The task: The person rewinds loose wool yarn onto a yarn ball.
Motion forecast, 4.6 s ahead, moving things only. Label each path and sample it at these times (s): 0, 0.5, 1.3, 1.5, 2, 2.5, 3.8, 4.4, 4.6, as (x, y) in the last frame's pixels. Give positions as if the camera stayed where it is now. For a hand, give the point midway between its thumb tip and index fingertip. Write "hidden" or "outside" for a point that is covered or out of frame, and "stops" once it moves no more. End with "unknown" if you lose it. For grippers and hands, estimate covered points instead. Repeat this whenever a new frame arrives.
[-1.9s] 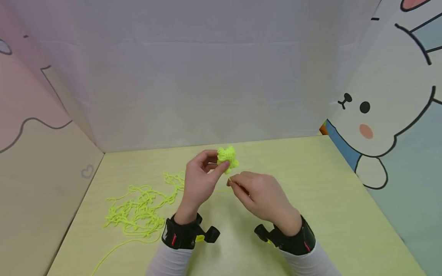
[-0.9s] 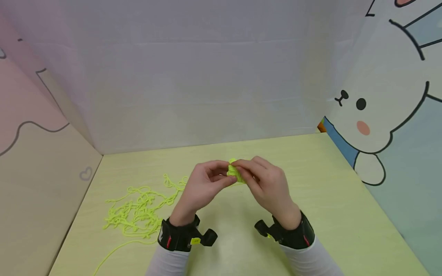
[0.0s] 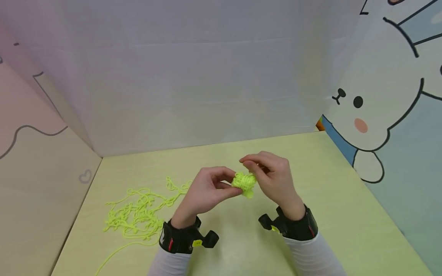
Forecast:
neon yellow yarn ball: (244, 182) (240, 177) (216, 149) (216, 149) (234, 175) (231, 176) (219, 167) (216, 161) (231, 169)
left hand: (240, 184) (238, 179) (213, 155) (214, 155) (229, 175) (228, 173) (220, 165) (217, 159) (231, 169)
right hand: (241, 164) (245, 168) (225, 185) (226, 192) (244, 168) (236, 170) (224, 190) (220, 203) (229, 187)

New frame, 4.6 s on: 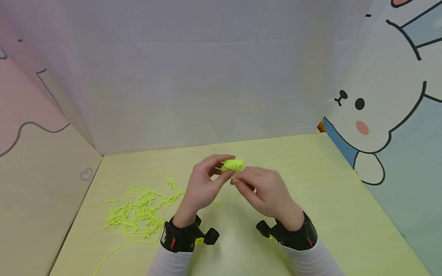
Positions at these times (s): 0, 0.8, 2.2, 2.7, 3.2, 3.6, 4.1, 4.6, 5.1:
neon yellow yarn ball: (234, 166) (221, 153) (231, 163) (220, 153) (234, 164) (239, 176) (238, 172) (225, 157) (220, 155)
left hand: (233, 166) (220, 152) (225, 158) (216, 150) (231, 160) (235, 168) (239, 169) (222, 158) (220, 157)
right hand: (232, 183) (225, 186) (235, 173) (219, 194) (236, 173) (243, 162) (241, 158) (231, 170) (223, 189)

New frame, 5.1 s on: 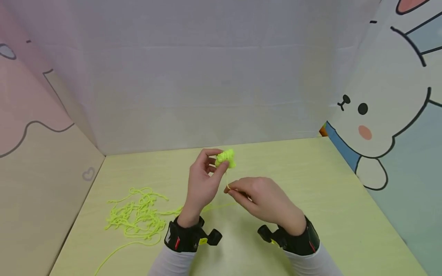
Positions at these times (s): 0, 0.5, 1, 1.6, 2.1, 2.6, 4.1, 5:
neon yellow yarn ball: (226, 158) (240, 178) (238, 174) (224, 158) (222, 160) (229, 165) (217, 155) (238, 180)
left hand: (226, 159) (240, 176) (236, 173) (223, 160) (219, 158) (228, 164) (217, 157) (238, 180)
right hand: (229, 192) (244, 171) (243, 167) (228, 188) (224, 194) (235, 178) (227, 188) (240, 172)

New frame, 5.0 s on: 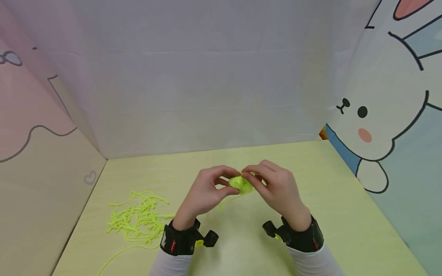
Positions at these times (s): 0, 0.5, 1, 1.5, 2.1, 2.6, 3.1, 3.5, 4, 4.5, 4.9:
neon yellow yarn ball: (240, 184) (239, 182) (229, 166) (239, 183) (229, 172) (227, 168) (232, 182) (232, 189) (226, 165) (222, 160) (225, 175)
loose neon yellow yarn: (139, 218) (139, 219) (141, 220) (141, 219) (138, 218) (136, 218) (136, 211) (136, 213) (137, 210) (135, 208) (133, 205)
left hand: (240, 184) (235, 182) (226, 168) (237, 184) (224, 172) (224, 168) (229, 181) (227, 187) (221, 165) (218, 160) (225, 175)
right hand: (243, 176) (242, 176) (234, 195) (243, 178) (233, 191) (227, 193) (237, 175) (234, 176) (228, 184) (227, 189) (230, 176)

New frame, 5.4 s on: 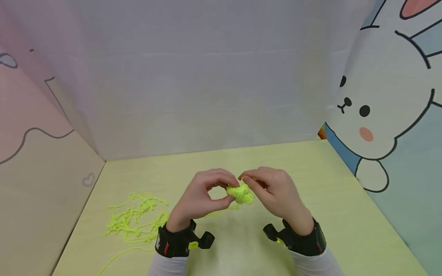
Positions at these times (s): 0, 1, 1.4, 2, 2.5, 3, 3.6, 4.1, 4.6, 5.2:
neon yellow yarn ball: (240, 193) (236, 156) (244, 168) (251, 178) (234, 149) (237, 170) (248, 187) (238, 162) (227, 153) (241, 180)
loose neon yellow yarn: (137, 220) (137, 208) (141, 206) (137, 208) (137, 208) (137, 212) (136, 213) (137, 214) (138, 214) (141, 214)
left hand: (236, 192) (231, 157) (243, 168) (245, 176) (228, 151) (235, 170) (243, 184) (231, 160) (222, 151) (239, 173)
right hand: (242, 179) (239, 185) (255, 169) (250, 170) (234, 189) (246, 178) (248, 173) (237, 189) (236, 200) (250, 180)

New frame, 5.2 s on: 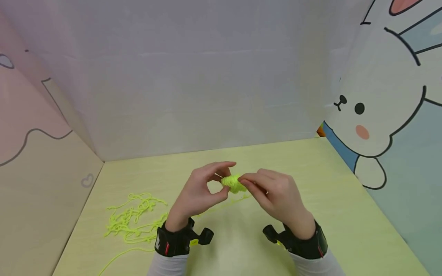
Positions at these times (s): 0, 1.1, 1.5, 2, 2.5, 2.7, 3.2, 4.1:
neon yellow yarn ball: (233, 183) (218, 164) (224, 167) (241, 191) (234, 172) (225, 160) (235, 187) (238, 195)
left hand: (231, 177) (212, 160) (219, 163) (236, 181) (227, 164) (219, 157) (232, 177) (234, 185)
right hand: (240, 184) (223, 194) (231, 190) (247, 178) (233, 186) (226, 195) (242, 185) (240, 183)

